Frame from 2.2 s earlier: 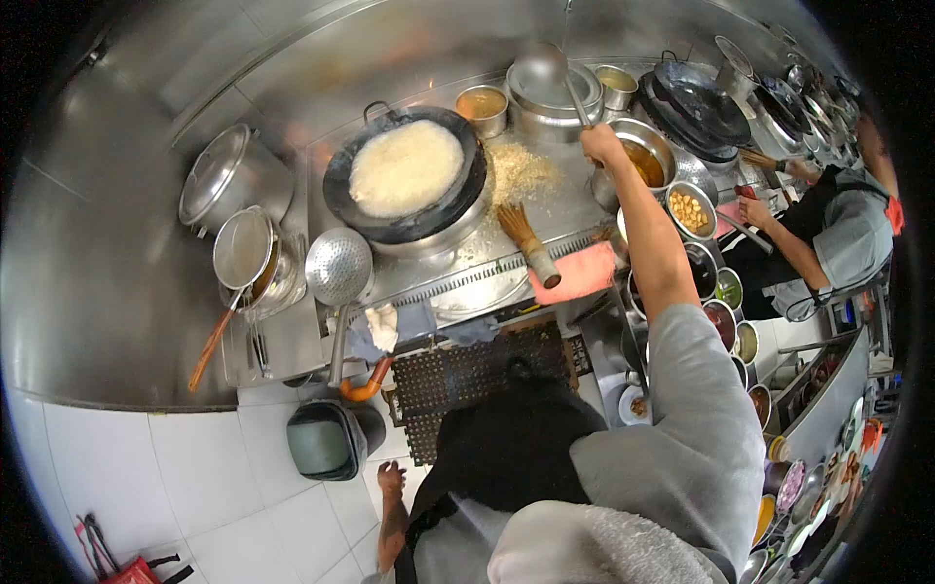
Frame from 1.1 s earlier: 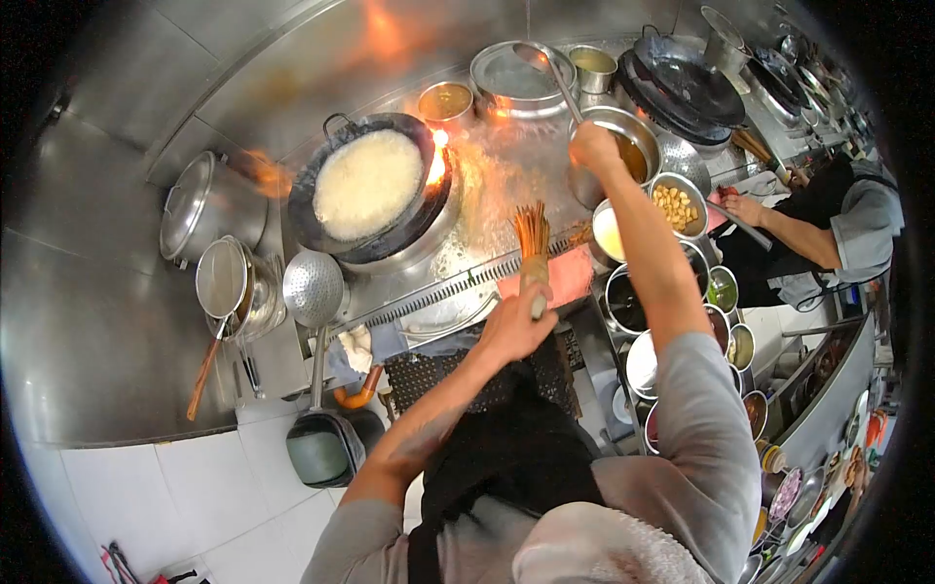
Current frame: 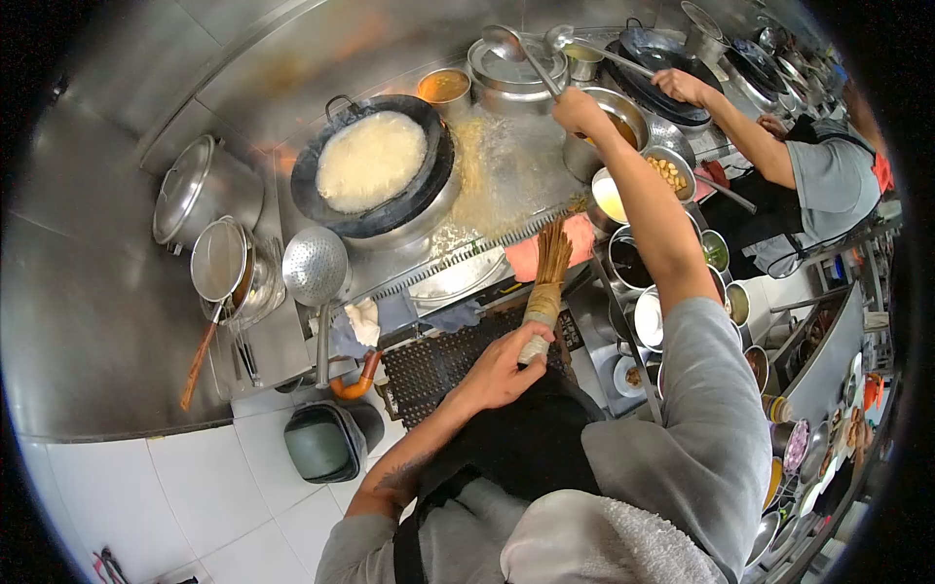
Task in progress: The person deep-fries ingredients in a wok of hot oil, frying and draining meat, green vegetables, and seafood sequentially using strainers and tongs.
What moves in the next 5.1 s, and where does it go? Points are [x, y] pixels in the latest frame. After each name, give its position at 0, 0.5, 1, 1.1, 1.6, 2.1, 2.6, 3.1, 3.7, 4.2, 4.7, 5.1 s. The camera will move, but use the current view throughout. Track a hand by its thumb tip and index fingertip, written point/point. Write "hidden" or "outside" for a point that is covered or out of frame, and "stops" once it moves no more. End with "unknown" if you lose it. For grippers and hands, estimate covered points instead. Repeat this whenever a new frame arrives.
long steel ladle: [526, 58] [508, 26] [535, 58] [542, 56] [562, 65] [549, 57] [544, 81] [520, 92] [547, 66] [477, 229] [518, 278] [577, 186]
bamboo wok brush: [545, 292] [534, 267] [528, 268] [527, 267] [528, 272] [516, 276] [519, 303] [507, 326] [504, 292] [490, 349] [501, 280] [504, 213]
left hand: [543, 358]/[546, 337] [539, 330]/[546, 308] [538, 326]/[543, 305] [537, 322]/[543, 302] [535, 334]/[543, 313] [529, 334]/[532, 313] [520, 367]/[527, 345] [498, 389]/[507, 368] [506, 351]/[514, 329] [481, 411]/[489, 392] [508, 345]/[513, 328] [558, 247]/[541, 237]
right hand: [563, 108]/[565, 111] [520, 85]/[524, 81] [524, 85]/[524, 88] [539, 78]/[545, 82] [572, 104]/[578, 117] [551, 89]/[554, 93] [565, 92]/[565, 98] [580, 131]/[590, 135] [558, 87]/[548, 91] [573, 176]/[570, 187] [573, 276]/[581, 269] [566, 272]/[570, 261]

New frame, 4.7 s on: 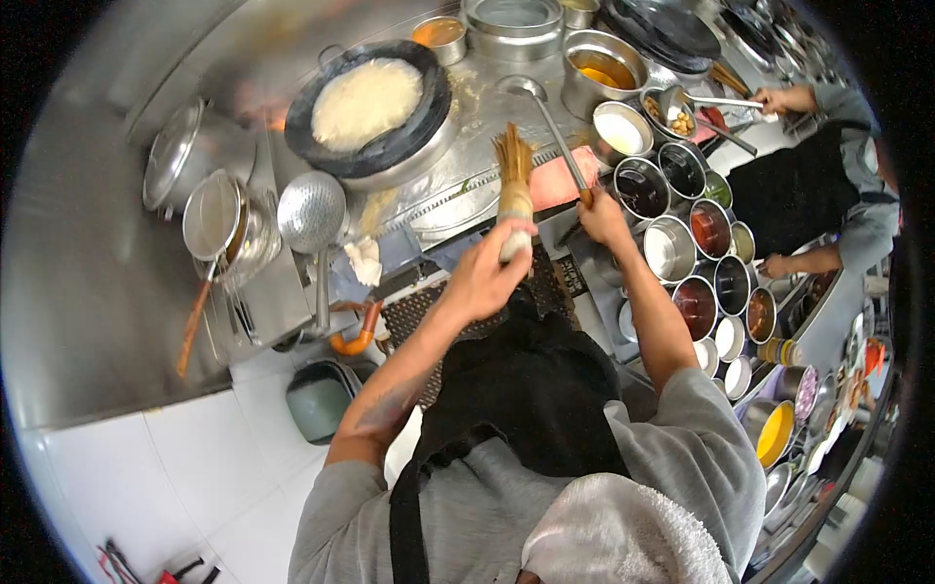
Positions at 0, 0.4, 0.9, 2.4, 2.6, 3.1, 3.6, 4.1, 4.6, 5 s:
long steel ladle: [552, 128] [590, 83] [424, 168] stops
bamboo wok brush: [514, 190] [507, 144] [504, 159] stops
wire-handled mesh strainer: hidden hidden hidden [381, 42] [386, 26] [367, 106] [316, 69] [387, 39] [366, 64] [406, 36]
left hand: [527, 250]/[531, 233] [564, 175]/[545, 167] [416, 312]/[403, 299] [454, 259]/[447, 260] [443, 303]/[430, 304] [421, 435]/[418, 435] [427, 426]/[426, 424] [447, 439]/[443, 440] [432, 436]/[425, 434] [433, 425]/[430, 424]
right hand: [582, 199]/[589, 194] [574, 200]/[577, 190] [541, 316]/[551, 311] [466, 87]/[469, 92] [457, 61]/[460, 59] [420, 119]/[416, 123] [417, 88]/[415, 88] [449, 70]/[455, 77] [445, 103]/[445, 113] [477, 99]/[473, 87]

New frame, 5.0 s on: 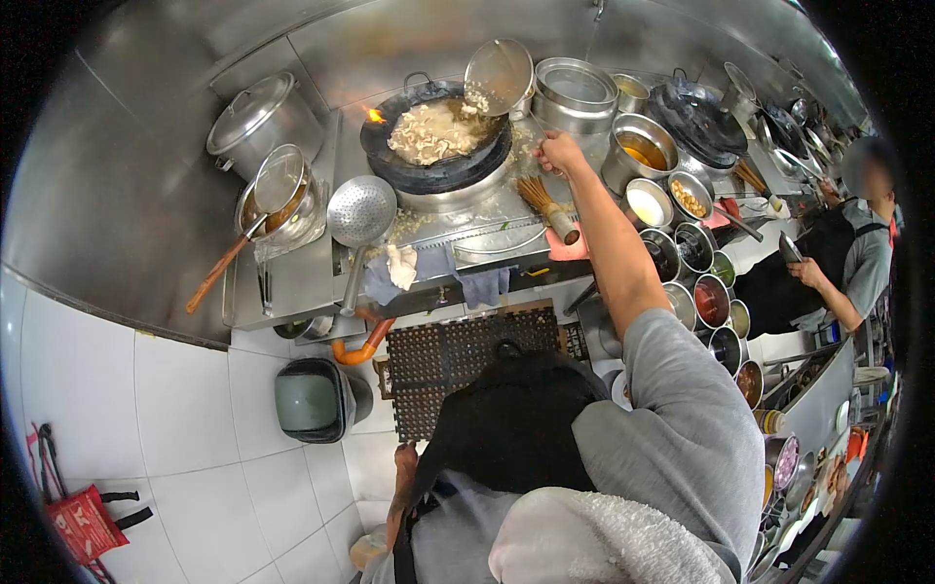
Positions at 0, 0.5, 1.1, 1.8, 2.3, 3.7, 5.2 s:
wire-handled mesh strainer: [500, 80] [535, 109] [471, 115] [463, 77] [493, 77] [483, 83] [433, 98]
left hand: [418, 441]/[415, 440] [430, 435]/[425, 430] [431, 448]/[421, 446] [408, 446]/[406, 443] [435, 463]/[429, 465] [424, 457]/[419, 461] [421, 447]/[409, 448]
right hand: [541, 145]/[539, 136] [553, 159]/[557, 159] [512, 142]/[510, 147] [522, 133]/[516, 133] [531, 111]/[533, 121] [525, 120]/[527, 128] [510, 146]/[508, 146]

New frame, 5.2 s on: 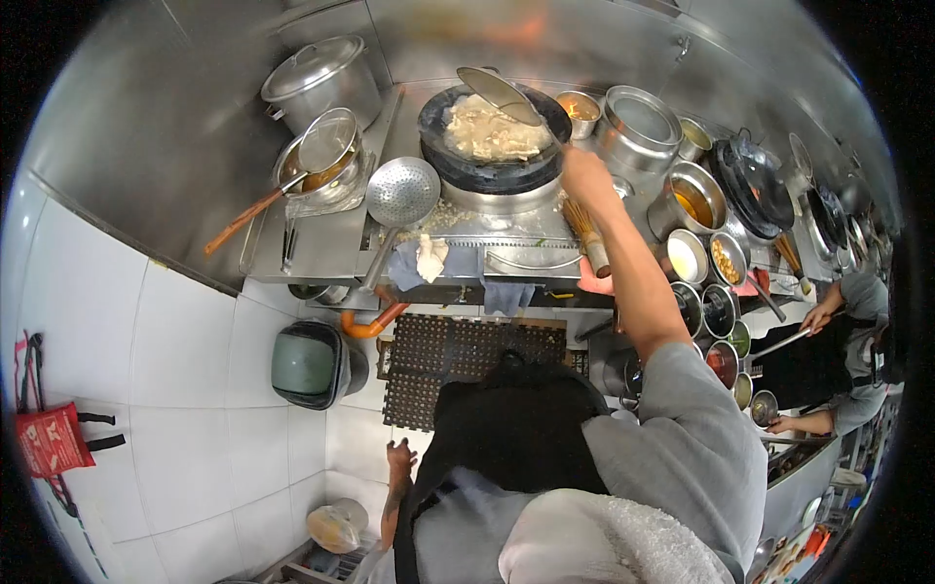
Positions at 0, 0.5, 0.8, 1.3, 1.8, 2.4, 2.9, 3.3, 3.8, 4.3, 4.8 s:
long steel ladle: [621, 187] [621, 187] [621, 187] [621, 187] [621, 187] [621, 187] [621, 187] [638, 225] [683, 125] [664, 124] [668, 142]
bamboo wok brush: [587, 238] [587, 238] [587, 238] [587, 238] [587, 238] [587, 238] [587, 238] [587, 238] [593, 226] [625, 221] [640, 269]
wire-handled mesh strainer: [501, 98] [484, 108] [484, 99] [512, 96] [491, 118] [500, 128] stops
left hand: [405, 438]/[393, 435] [413, 454]/[399, 452] [409, 445]/[398, 445] [458, 351]/[447, 343] [510, 335]/[501, 338] [503, 328]/[504, 331] [517, 333]/[512, 335] [521, 354]/[515, 349] [617, 262]/[607, 248] [628, 259]/[627, 255] [630, 314]/[634, 311]
right hand: [570, 170]/[568, 169] [554, 152]/[553, 151] [557, 143]/[557, 138] [592, 137]/[586, 140] [559, 173]/[557, 159] [519, 316]/[522, 321] [520, 306]/[513, 321] [608, 298]/[621, 304] [677, 174]/[676, 179] [672, 152]/[674, 157] [683, 208]/[688, 215]

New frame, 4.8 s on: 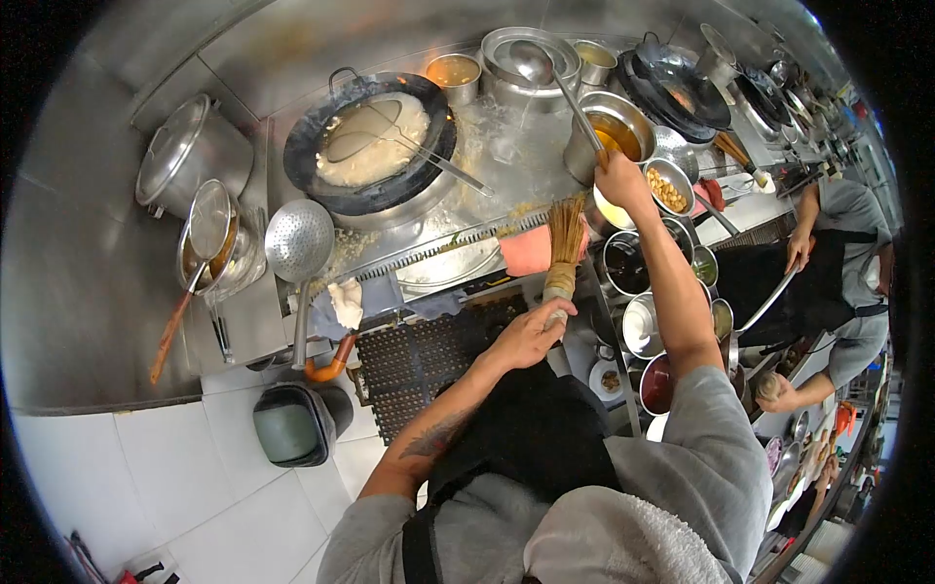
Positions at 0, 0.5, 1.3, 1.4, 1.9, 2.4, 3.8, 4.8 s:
long steel ladle: [560, 88] [548, 75] [563, 182] [558, 179] [551, 202] [532, 203] [532, 203] [485, 98]
bamboo wok brush: [562, 263] [556, 234] [534, 321] [534, 325] [516, 200] [505, 215] stops
wire-handled mesh strainer: [370, 133] [370, 133] [370, 133] [370, 133] [370, 133] [370, 133] [299, 108] [338, 76]
left hand: [564, 321]/[569, 312] [564, 288]/[569, 279] [534, 377]/[543, 371] [534, 380]/[543, 374] [552, 235]/[546, 234] [520, 242]/[500, 238] [254, 208]/[254, 203] [244, 182]/[246, 175]
right hand: [600, 163]/[608, 167] [567, 89]/[564, 96] [608, 247]/[616, 254] [602, 258]/[609, 249] [571, 285]/[579, 280] [558, 307]/[565, 286] [549, 403]/[554, 399] [511, 194]/[516, 204]

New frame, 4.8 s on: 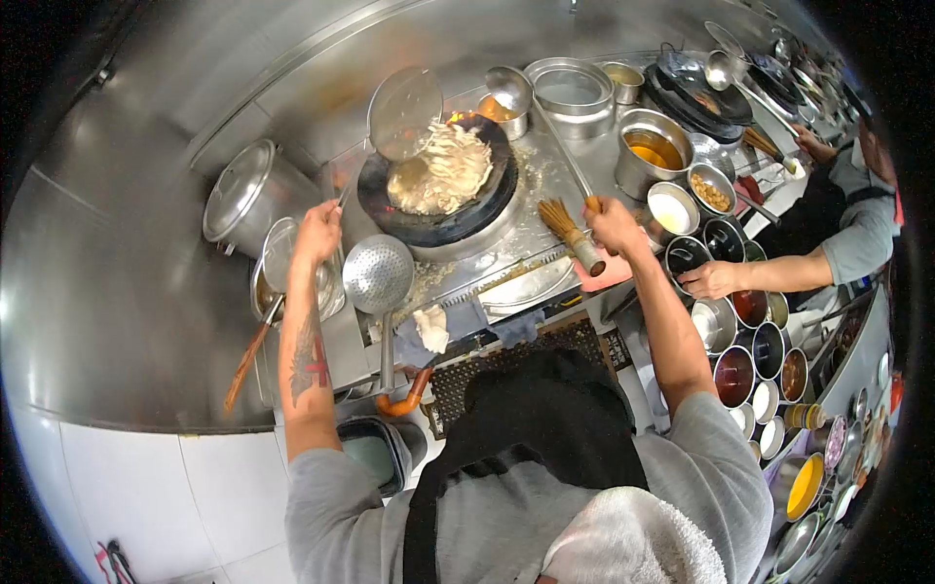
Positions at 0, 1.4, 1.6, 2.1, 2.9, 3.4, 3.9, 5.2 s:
long steel ladle: [545, 127] [490, 175] [510, 152] [609, 224] [600, 240] [600, 200] [471, 143] [510, 156]
wire-handled mesh strainer: [402, 117] [409, 194] [421, 187] [432, 163] [385, 185] [407, 196] [437, 177] [415, 185]
left hand: [337, 209]/[337, 205] [418, 243]/[432, 240] [419, 244]/[431, 240] [427, 220]/[433, 220] [344, 254]/[355, 254] [329, 243]/[336, 251] [375, 245]/[387, 245] [353, 238]/[352, 242]
right hand: [585, 208]/[590, 217] [542, 234]/[541, 231] [553, 225]/[556, 223] [627, 295]/[633, 293] [564, 311]/[568, 300] [614, 280]/[621, 279] [497, 197]/[507, 198] [546, 211]/[549, 222]

